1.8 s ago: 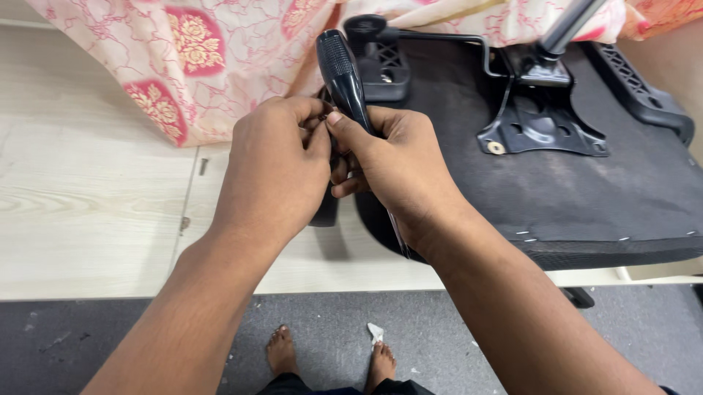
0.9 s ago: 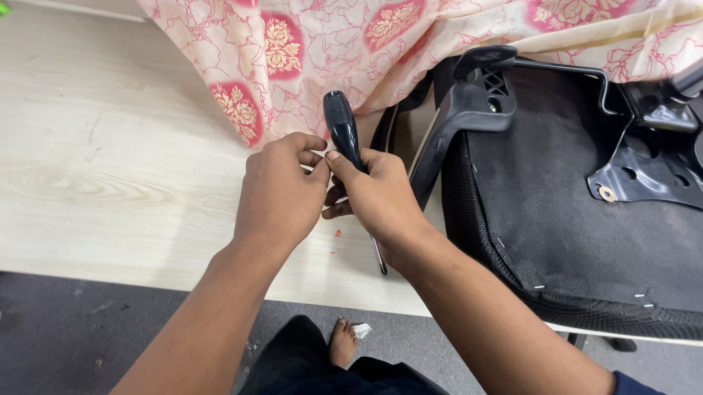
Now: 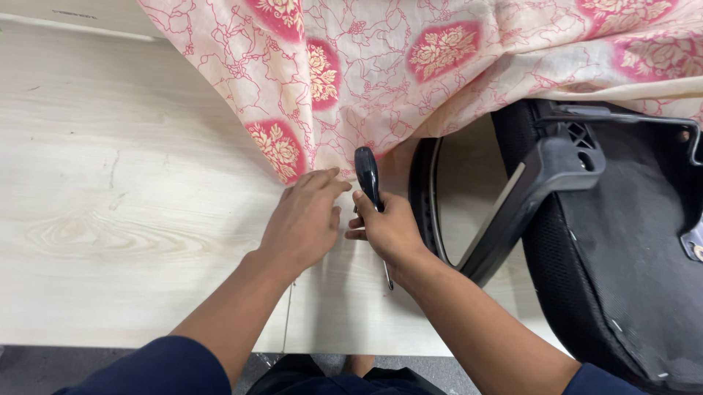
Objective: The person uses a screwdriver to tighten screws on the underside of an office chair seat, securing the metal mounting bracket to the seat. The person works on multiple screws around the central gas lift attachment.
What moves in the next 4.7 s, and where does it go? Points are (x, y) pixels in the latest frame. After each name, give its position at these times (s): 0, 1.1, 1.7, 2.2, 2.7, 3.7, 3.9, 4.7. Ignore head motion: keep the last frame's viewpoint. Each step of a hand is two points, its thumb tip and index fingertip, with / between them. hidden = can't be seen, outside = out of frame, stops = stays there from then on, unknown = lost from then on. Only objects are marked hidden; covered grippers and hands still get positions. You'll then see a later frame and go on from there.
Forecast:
black-handled screwdriver: (375, 202) (381, 214) (393, 212) (379, 210) (386, 214) (515, 199) (612, 203) outside
left hand: (335, 211)/(346, 184) (334, 224)/(362, 187) (345, 223)/(351, 194) (351, 232)/(355, 212) (352, 235)/(358, 212) (464, 221)/(479, 187) (557, 223)/(567, 207) outside
right hand: (355, 192)/(352, 209) (368, 209)/(362, 224) (377, 204)/(374, 222) (361, 212)/(365, 225) (372, 210)/(367, 224) (509, 208)/(487, 223) (619, 216)/(587, 253) outside

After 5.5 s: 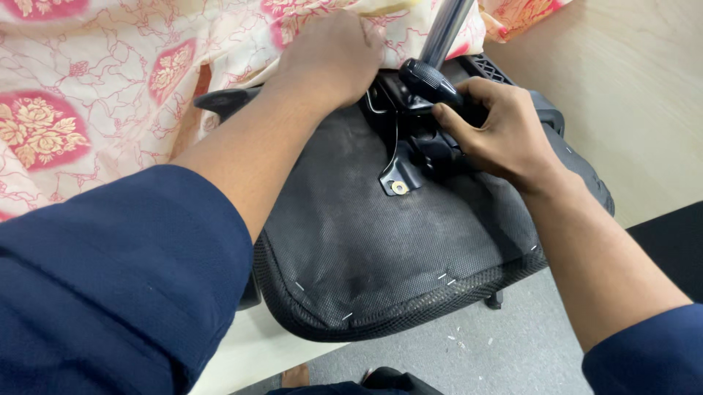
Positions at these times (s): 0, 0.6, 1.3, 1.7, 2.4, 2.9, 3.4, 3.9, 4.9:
black-handled screwdriver: (448, 97) (485, 33) outside outside outside outside outside outside outside
pink floral cloth: (154, 71) (190, 42) outside outside outside stops
left hand: (373, 35)/(357, 41) (405, 7)/outside (373, 12)/(350, 18) (355, 43)/(341, 21) (334, 74)/(339, 65) (328, 66)/(336, 64) (323, 59)/(336, 58) (334, 65)/(335, 58) (346, 54)/(335, 59)
right hand: (440, 113)/(449, 108) (458, 43)/(459, 56) outside outside outside outside outside outside outside

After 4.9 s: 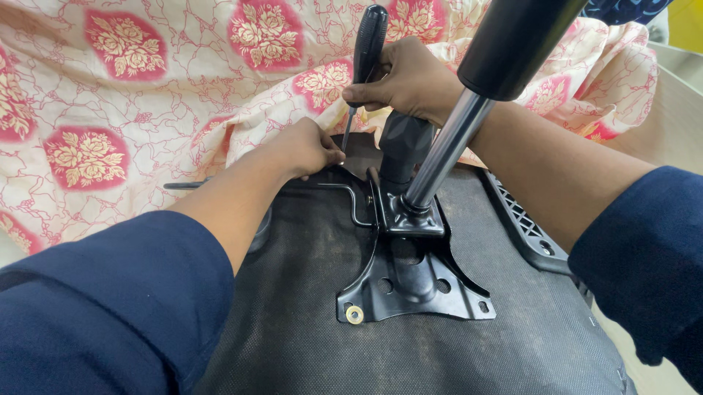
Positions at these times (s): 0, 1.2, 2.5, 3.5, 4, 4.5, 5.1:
left hand: (342, 160)/(333, 162) (339, 163)/(326, 150) (339, 163)/(317, 140) (346, 166)/(332, 157) (343, 165)/(333, 158) (343, 164)/(332, 158) (343, 167)/(326, 154)
right hand: (345, 92)/(356, 86) (329, 97)/(348, 93) (335, 98)/(354, 96) (342, 93)/(349, 76) (340, 86)/(351, 81) (340, 85)/(353, 80) (338, 93)/(349, 85)

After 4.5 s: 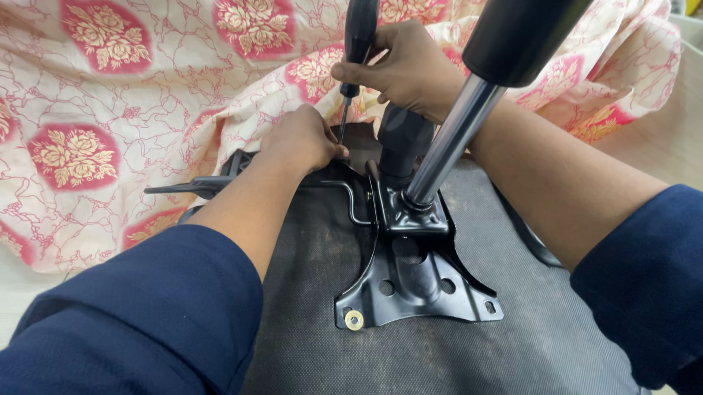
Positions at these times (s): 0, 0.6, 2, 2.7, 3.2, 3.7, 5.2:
right hand: (340, 73)/(354, 67) (339, 82)/(349, 73) (339, 75)/(356, 64) (344, 74)/(353, 61) (350, 73)/(356, 57) (345, 87)/(362, 70) (343, 80)/(354, 75)

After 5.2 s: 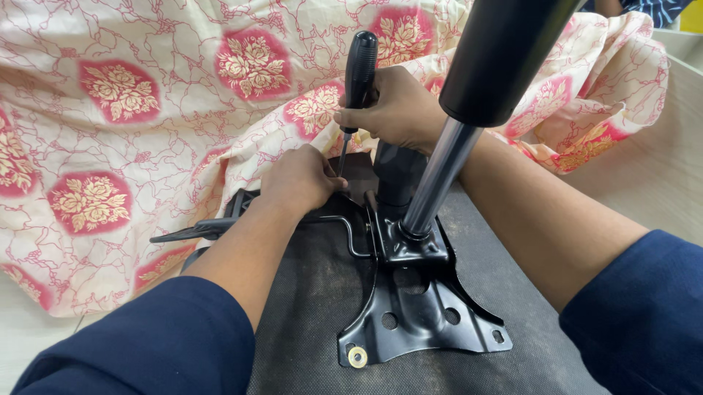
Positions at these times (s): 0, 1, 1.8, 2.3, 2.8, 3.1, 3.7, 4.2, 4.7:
right hand: (335, 117)/(346, 111) (334, 121)/(350, 111) (337, 112)/(352, 108) (334, 110)/(348, 106) (339, 101)/(352, 95) (337, 111)/(354, 103) stops

